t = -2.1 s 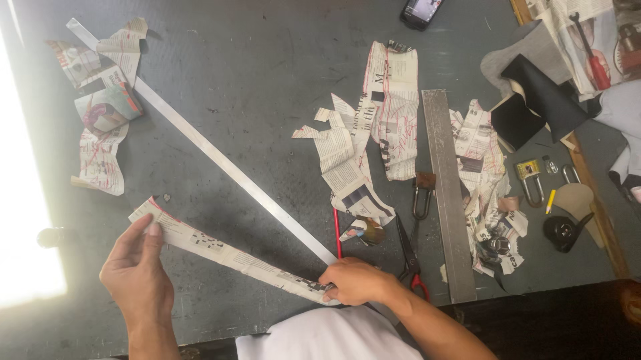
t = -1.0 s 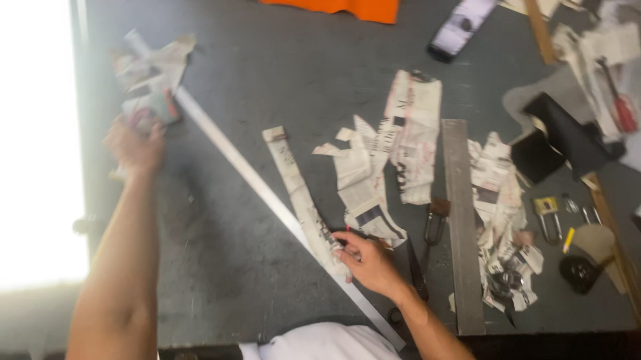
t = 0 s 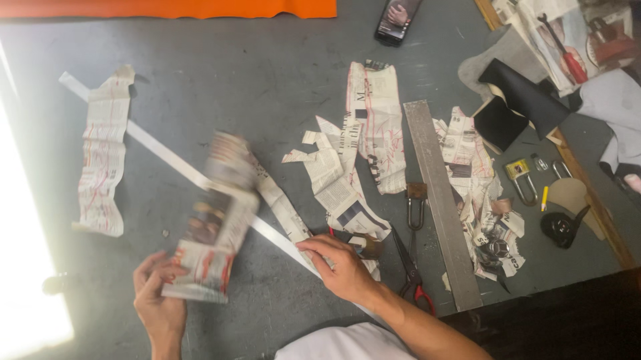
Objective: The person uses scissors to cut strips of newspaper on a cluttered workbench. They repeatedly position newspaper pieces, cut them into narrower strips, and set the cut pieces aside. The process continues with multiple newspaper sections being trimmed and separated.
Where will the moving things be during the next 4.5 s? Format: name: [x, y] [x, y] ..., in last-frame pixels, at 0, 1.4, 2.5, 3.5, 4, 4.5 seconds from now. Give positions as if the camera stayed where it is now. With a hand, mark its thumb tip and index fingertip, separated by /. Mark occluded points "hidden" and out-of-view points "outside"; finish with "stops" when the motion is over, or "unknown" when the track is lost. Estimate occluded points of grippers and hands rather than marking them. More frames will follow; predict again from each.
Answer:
long narrow newspaper strip: [283, 208] [267, 235] stops
newspaper piece with orange headline: [217, 222] [216, 289] [227, 257] [209, 258] [225, 259] [231, 261]
left hand: [180, 279]/[183, 271] [189, 356]/[199, 336] [173, 209]/[179, 199] [236, 295]/[228, 285] [254, 294]/[235, 275] [274, 308]/[236, 270]
right hand: [311, 255]/[300, 246] [252, 285]/[238, 266] [261, 312]/[265, 285] [361, 264]/[361, 247] [415, 288]/[419, 268] [410, 309]/[422, 279]

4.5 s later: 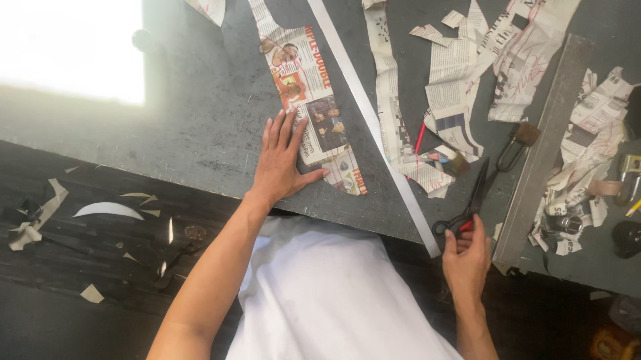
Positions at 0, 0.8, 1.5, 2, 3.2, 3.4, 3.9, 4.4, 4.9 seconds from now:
black and red scissors: [471, 210] [475, 248] [365, 236] [364, 237] [359, 230] [356, 224] [351, 211] [345, 197] [338, 179]
left hand: [325, 174]/[303, 119] [331, 186]/[299, 118] [329, 187]/[297, 114] unknown
right hand: [448, 234]/[477, 215] [465, 266]/[494, 241] [364, 278]/[363, 260] [352, 273]/[359, 255] [345, 263]/[356, 250] [342, 257]/[355, 243] [336, 245]/[349, 232] [332, 231]/[344, 219] [325, 215]/[338, 205]

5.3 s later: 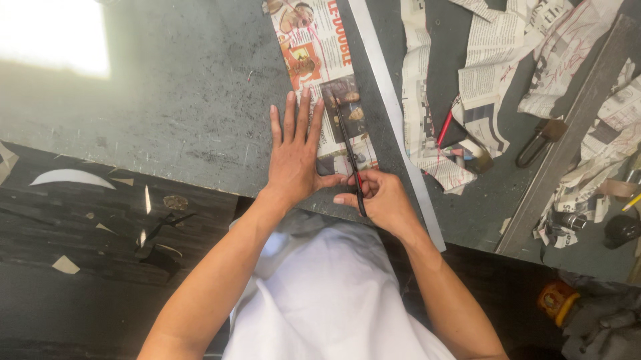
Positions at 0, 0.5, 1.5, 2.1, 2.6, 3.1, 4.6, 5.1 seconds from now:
newspaper piece with orange headline: [329, 90] [332, 104] [338, 132] [341, 133] [340, 133] [341, 131] hidden [342, 129]
black and red scissors: [352, 160] [349, 151] [351, 197] [356, 196] [350, 193] [347, 190] [348, 175] [348, 162]
right hand: [338, 201]/[351, 189] [333, 186]/[345, 175] [336, 237]/[347, 224] [342, 238]/[355, 225] [333, 231]/[337, 214] [327, 228]/[338, 211] [330, 207]/[335, 193] [331, 197]/[339, 186]

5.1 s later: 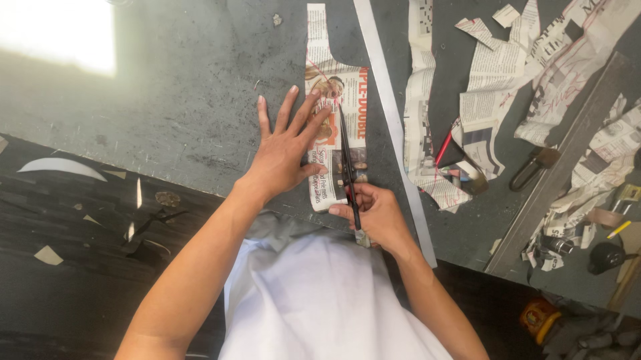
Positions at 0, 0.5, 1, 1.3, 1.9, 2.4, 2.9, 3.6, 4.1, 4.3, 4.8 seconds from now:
newspaper piece with orange headline: [346, 142] [344, 144] [348, 141] [350, 144] [352, 136] [353, 134] [352, 134] [356, 130] [348, 130] [343, 130] [338, 136]
black and red scissors: [350, 175] [351, 170] [356, 160] [360, 160] [367, 142] [369, 131] [368, 127] [405, 137] [469, 235] [476, 226] [471, 216]
newspaper cutout with orange picture: hidden hidden hidden hidden hidden hidden hidden [322, 152] [321, 168] [318, 172] [315, 175]
left hand: [322, 176]/[327, 108] [323, 150]/[325, 112] [315, 138]/[318, 72] [319, 148]/[319, 66] [319, 144]/[311, 50] [317, 142]/[303, 36] [318, 144]/[295, 35] [320, 133]/[297, 24] [324, 136]/[373, 104] [314, 134]/[359, 108] [311, 141]/[359, 113]
right hand: [331, 209]/[338, 198] [335, 206]/[345, 193] [341, 202]/[351, 186] [347, 202]/[357, 187] [356, 183]/[364, 165] [360, 172]/[368, 152] [360, 166]/[366, 146] [392, 179]/[399, 153] [446, 257]/[456, 248] [449, 258]/[474, 251] [460, 246]/[491, 234]

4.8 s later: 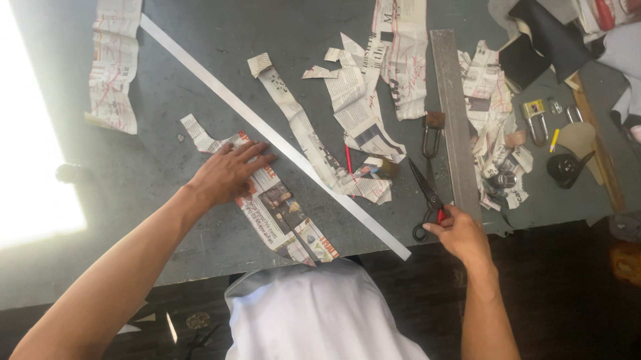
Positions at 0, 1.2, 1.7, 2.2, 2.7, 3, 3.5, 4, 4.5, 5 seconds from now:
newspaper piece with orange headline: [265, 180] [210, 172] [218, 184] [226, 190] [226, 184] [223, 179] [223, 180] [197, 180] [191, 175] [226, 148]
black and red scissors: [431, 202] [409, 217] stops
newspaper cutout with orange picture: [264, 218] [233, 163] [250, 185] [244, 187] [247, 180] [248, 176] [284, 141] [415, 12] [412, 73] [419, 71]
jagged newspaper piece with dark rectangle: [353, 108] [353, 108] [353, 108] [353, 108] [353, 108] [353, 108] [353, 108] [353, 108] [353, 108] [332, 112]
left hand: [249, 194]/[273, 158] [223, 194]/[229, 192] [223, 208]/[234, 203] [228, 216]/[232, 204] [227, 218]/[233, 207] [228, 213]/[234, 203] [223, 210]/[233, 201] [203, 205]/[212, 199] [201, 204]/[196, 192] [228, 146]/[215, 127]
right hand: [425, 227]/[449, 205] [339, 220]/[337, 203] [251, 211]/[253, 212] [244, 200]/[250, 201] [250, 194]/[251, 196] [252, 191]/[251, 194] [295, 149]/[294, 143] outside [425, 70]/[433, 55] [342, 157]/[358, 119]

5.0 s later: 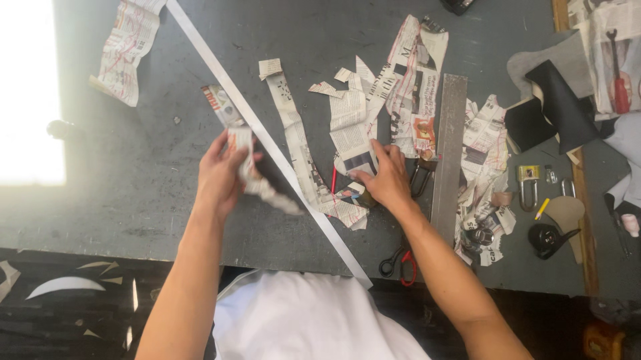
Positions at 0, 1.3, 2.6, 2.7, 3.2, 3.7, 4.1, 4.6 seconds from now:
newspaper piece with orange headline: [240, 148] [268, 98] stops
jagged newspaper piece with dark rectangle: [351, 130] [314, 161] [338, 157] stops
wide newspaper strip with red markings: [130, 40] [130, 40] [130, 40] [130, 40] [130, 40] [159, 4] [168, 27] [200, 91]
left hand: [244, 149]/[234, 128] [277, 181]/[280, 171] [228, 181]/[217, 168] [229, 180]/[219, 166] [185, 97]/[151, 76] [165, 102]/[146, 93] [161, 117]/[150, 107] [198, 169]/[173, 163]
right hand: [352, 175]/[374, 140] [337, 167]/[330, 150] outside outside [475, 57]/[492, 34] [491, 96]/[505, 79] [489, 107]/[501, 90] [383, 166]/[376, 157]

